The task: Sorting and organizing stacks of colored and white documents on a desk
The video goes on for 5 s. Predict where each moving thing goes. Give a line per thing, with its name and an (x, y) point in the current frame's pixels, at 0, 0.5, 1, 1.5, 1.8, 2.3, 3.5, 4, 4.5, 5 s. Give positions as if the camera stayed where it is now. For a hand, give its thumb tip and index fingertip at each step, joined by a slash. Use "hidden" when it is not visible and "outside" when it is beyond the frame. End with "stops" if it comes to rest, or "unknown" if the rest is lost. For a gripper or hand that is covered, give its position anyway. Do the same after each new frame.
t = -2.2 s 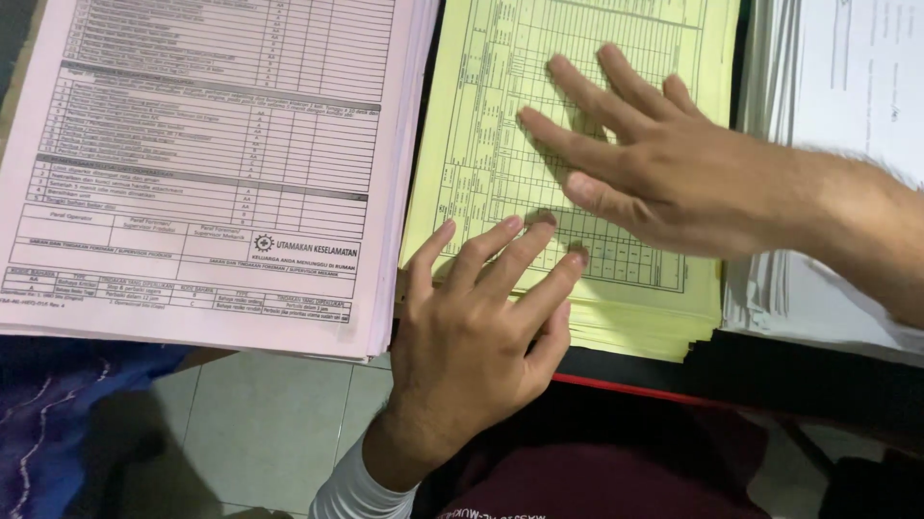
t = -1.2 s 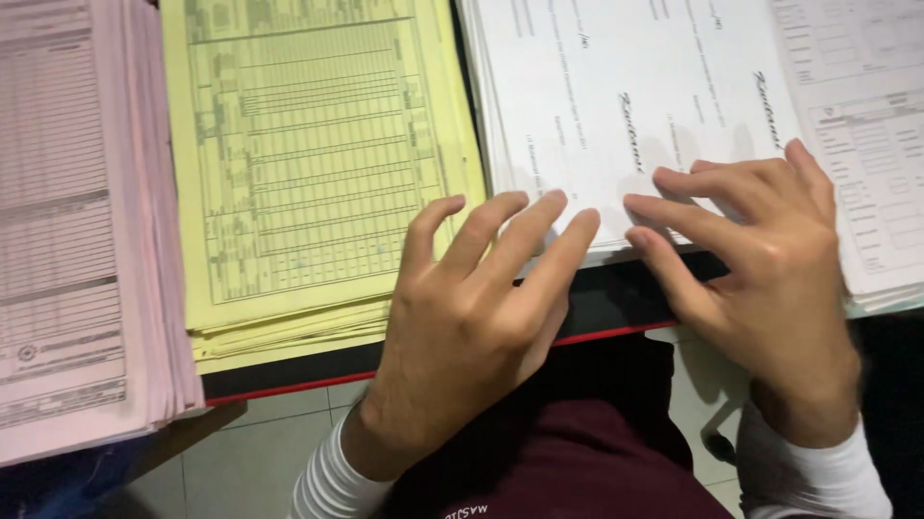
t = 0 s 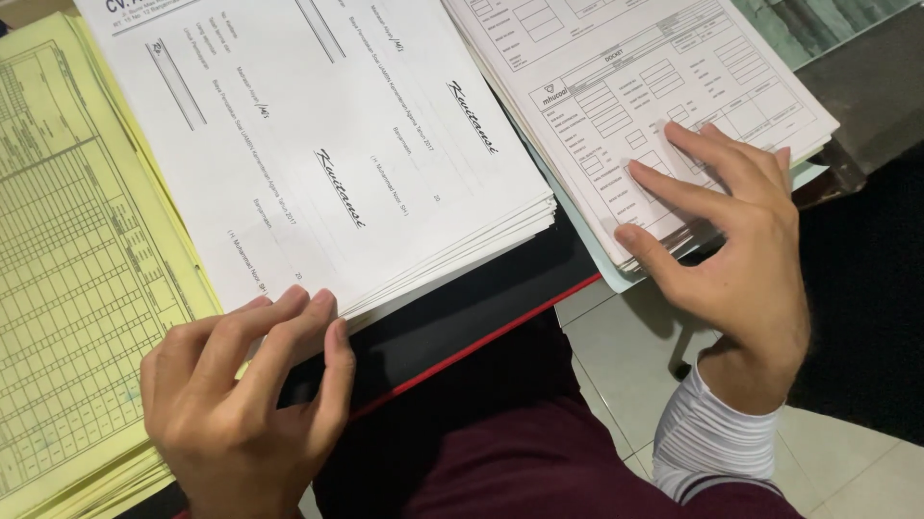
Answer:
white docket form sheet: (628, 65) (692, 72) (375, 135) (306, 154) (290, 113) (282, 100) stops
left hand: (323, 305)/(327, 313) (326, 314)/(320, 311) (344, 361)/(363, 333) (273, 398)/(301, 364) (271, 343)/(289, 324) (261, 327)/(267, 304) (324, 314)/(267, 268) (356, 327)/(338, 274) (356, 335)/(339, 281) (318, 329)/(326, 283)
right hand: (617, 229)/(633, 172) (769, 135)/(792, 117) (480, 285)/(450, 272) (387, 300)/(358, 310) (392, 266)/(350, 266) (389, 269)/(339, 249) (429, 241)/(431, 191) (367, 301)/(312, 215) (226, 107)/outside (232, 94)/outside

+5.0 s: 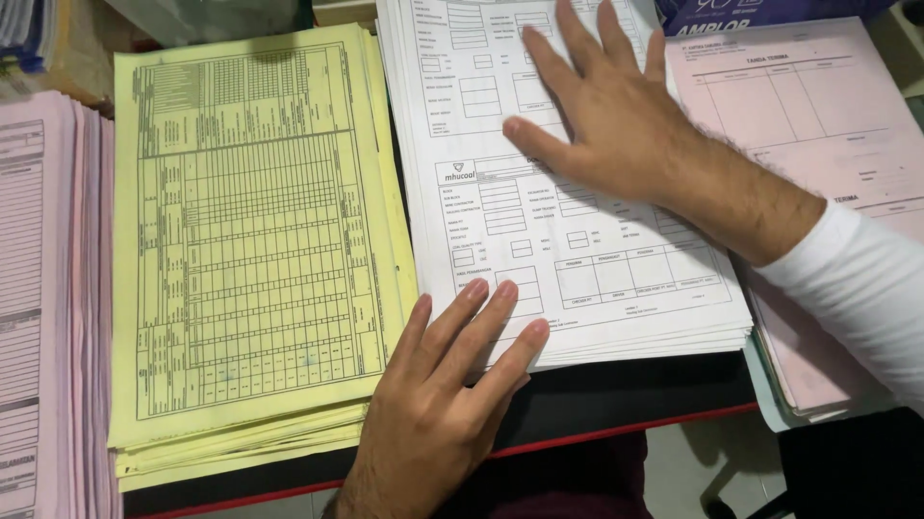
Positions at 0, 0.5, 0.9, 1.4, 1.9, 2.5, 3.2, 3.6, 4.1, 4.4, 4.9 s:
pink Tanda Terima receipt sheet: (823, 166) (823, 166) (823, 166) (823, 166) (823, 166) (823, 166) (823, 166) (861, 211) (818, 204) (824, 204) (798, 215)
left hand: (516, 366)/(542, 329) (496, 371)/(544, 331) (501, 370)/(541, 333) (497, 371)/(542, 333) (494, 373)/(541, 336) (513, 367)/(544, 331) (510, 351)/(541, 330) (524, 371)/(542, 334) (525, 371)/(543, 334) (529, 375)/(544, 334) (550, 376)/(552, 326)
right hand: (503, 136)/(522, 36) (530, 129)/(526, 36) (499, 262)/(462, 154) (531, 158)/(531, 57) (529, 171)/(501, 81) (600, 354)/(550, 245) (813, 351)/(838, 289) outside outside/(915, 362) outside outside

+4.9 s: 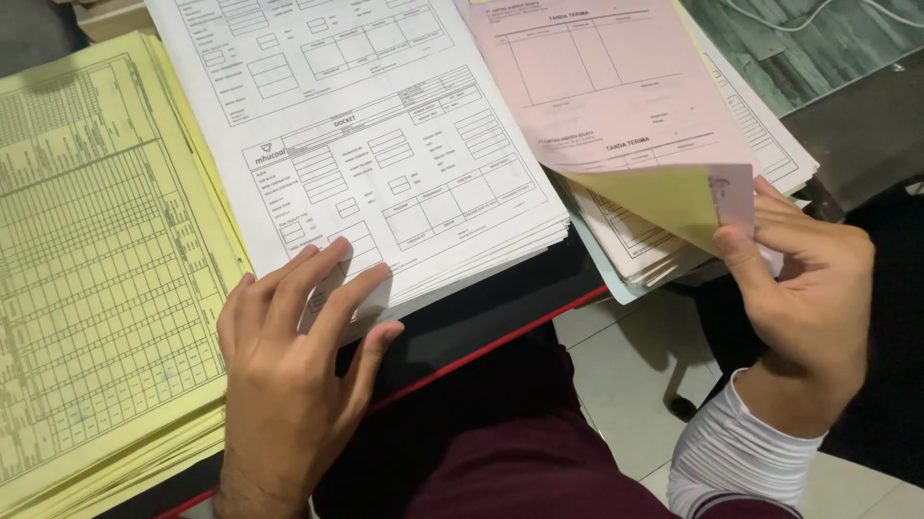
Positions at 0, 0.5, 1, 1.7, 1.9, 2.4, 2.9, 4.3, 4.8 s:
pink Tanda Terima receipt sheet: (614, 115) (667, 74) (341, 187) (101, 375) outside outside outside outside outside
yellow form sheet with flower logo: (657, 199) (617, 151) (594, 154) stops
left hand: (397, 320)/(381, 272) (394, 311)/(363, 267) (275, 416)/(299, 390) outside outside outside outside outside outside
right hand: (722, 225)/(724, 248) (774, 202)/(751, 211) (443, 374)/(403, 361) outside outside outside outside outside outside

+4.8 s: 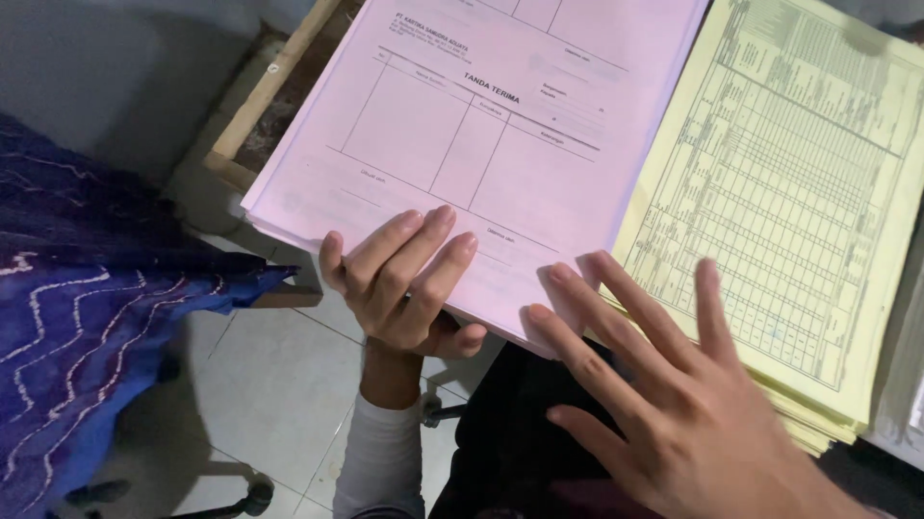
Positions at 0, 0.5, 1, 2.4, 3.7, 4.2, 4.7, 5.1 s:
left hand: (480, 337)/(465, 249) (478, 349)/(467, 258) (487, 359)/(473, 258) (563, 259)/(466, 100) (823, 414)/(831, 376) outside outside outside
right hand: (552, 423)/(537, 309) (470, 209)/(431, 89) (488, 157)/(448, 42) (552, 226)/(513, 94) outside outside outside outside

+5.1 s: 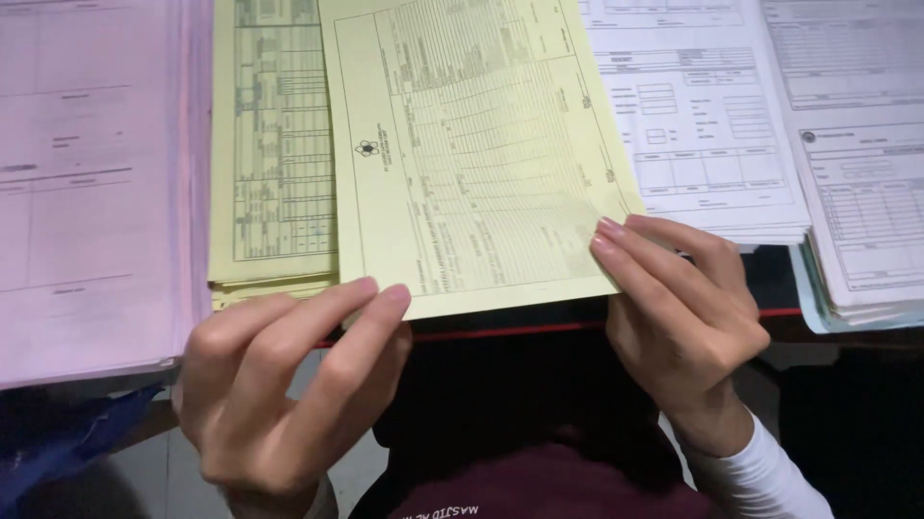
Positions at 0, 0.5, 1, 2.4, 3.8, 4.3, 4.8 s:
yellow form sheet with flower logo: (476, 130) (360, 102) stops
white Bukti Keluar Barang form sheet: (863, 130) (863, 130) (863, 130) (863, 130) (863, 130) (863, 130) (908, 155)
left hand: (397, 305)/(412, 302) (361, 272)/(379, 256) (397, 279)/(359, 236) (400, 233)/(297, 141) (411, 254)/(387, 183) (391, 244)/(379, 186) (384, 243)/(376, 185)
right hand: (628, 244)/(596, 247) (459, 222)/(429, 207) (427, 285)/(394, 219) (328, 140)/outside (784, 313)/(802, 230) (885, 267)/(916, 217) (867, 284)/(920, 237)

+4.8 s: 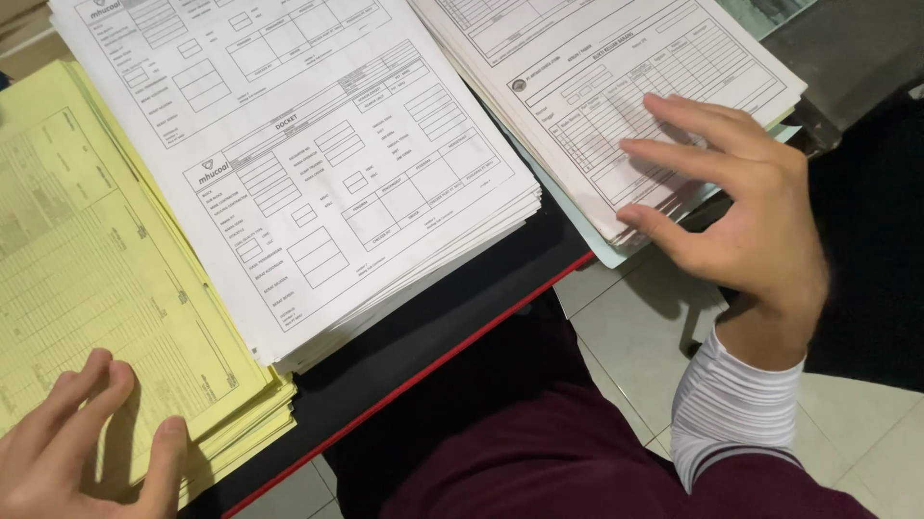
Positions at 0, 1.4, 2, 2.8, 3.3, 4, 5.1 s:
white Bukti Keluar Barang form sheet: (606, 55) (469, 95) (299, 149) (276, 117) (278, 110) stops
left hand: (173, 414)/(124, 370) (229, 331)/(145, 315) (275, 393)/(298, 371) (266, 364)/(286, 327) (294, 338)/(292, 316) (323, 329)/(310, 309) (329, 325)/(320, 307)
right hand: (613, 209)/(625, 147) (605, 236)/(572, 220) (429, 264)/(404, 279) (444, 237)/(396, 227) (433, 269)/(403, 232) (594, 195)/(608, 155) (597, 212)/(604, 158)

